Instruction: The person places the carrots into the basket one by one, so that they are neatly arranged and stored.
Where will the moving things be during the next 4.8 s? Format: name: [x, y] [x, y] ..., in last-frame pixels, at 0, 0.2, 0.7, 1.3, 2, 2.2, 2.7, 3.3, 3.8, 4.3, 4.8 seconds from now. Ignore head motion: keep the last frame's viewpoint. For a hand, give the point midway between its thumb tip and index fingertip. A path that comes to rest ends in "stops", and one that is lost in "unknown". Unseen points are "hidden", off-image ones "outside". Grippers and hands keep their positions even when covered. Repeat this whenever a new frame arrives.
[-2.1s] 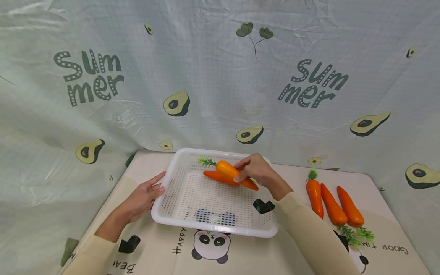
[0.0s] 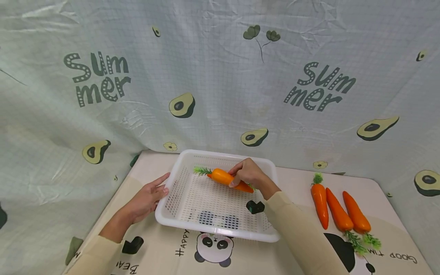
yellow-orange toy carrot with green leaves: [230, 180] [229, 180] [227, 181] [226, 183] [226, 185] [226, 185] [225, 185] [225, 186] [225, 186] [226, 188] [227, 190]

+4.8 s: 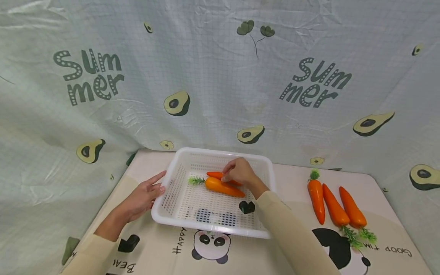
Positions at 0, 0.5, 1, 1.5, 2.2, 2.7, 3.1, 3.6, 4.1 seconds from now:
right hand: [219, 177] [223, 169] [241, 160] [262, 159] [282, 164] [295, 167] [299, 170] [304, 173] [311, 178]

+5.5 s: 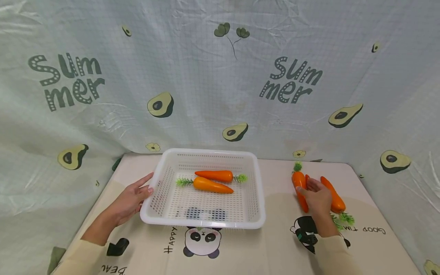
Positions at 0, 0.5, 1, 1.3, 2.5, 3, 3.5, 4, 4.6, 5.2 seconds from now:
orange toy carrot with green leaves: [301, 191] [301, 191] [301, 191] [300, 190] [295, 181] [291, 178] [290, 177] [286, 177] [281, 177] [274, 174]
right hand: [301, 183] [300, 186] [297, 187] [298, 186] [293, 181] [289, 177] [287, 175] [284, 175] [278, 174] [271, 172]

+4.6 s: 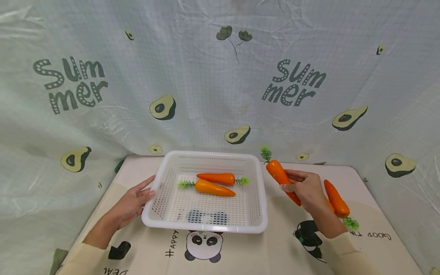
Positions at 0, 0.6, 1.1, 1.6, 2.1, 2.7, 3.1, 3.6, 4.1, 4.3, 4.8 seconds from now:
orange toy carrot with green leaves: [283, 181] [277, 179] [268, 178] [261, 179] [254, 180] [244, 180] [239, 180] [233, 181] [225, 182] [223, 182] [220, 182]
right hand: [280, 177] [273, 175] [265, 175] [258, 177] [251, 177] [241, 179] [237, 179] [230, 181] [222, 182] [220, 182] [217, 183]

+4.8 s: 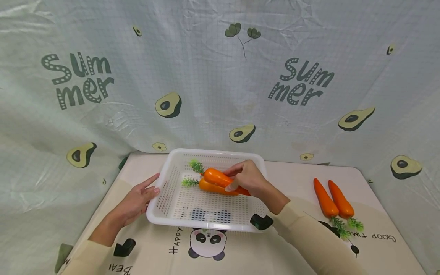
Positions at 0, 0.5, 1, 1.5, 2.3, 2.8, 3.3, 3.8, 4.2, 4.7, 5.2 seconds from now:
orange toy carrot with green leaves: [225, 181] [222, 181] [220, 181] [219, 182] [219, 182] [219, 183] [218, 185] [217, 186] [217, 186] stops
right hand: [221, 181] [218, 181] [217, 181] [215, 182] [215, 183] [215, 183] [214, 185] stops

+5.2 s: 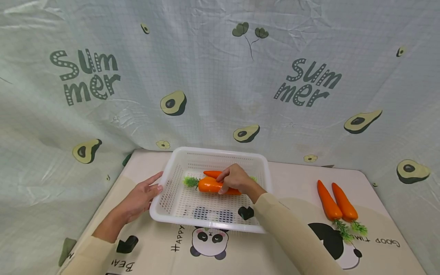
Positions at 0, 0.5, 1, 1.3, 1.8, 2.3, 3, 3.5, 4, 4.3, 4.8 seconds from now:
right hand: [215, 187] [215, 187] [216, 187] [216, 187] [216, 188] [216, 190] [217, 190] [219, 190] [218, 186] [220, 178] [234, 172]

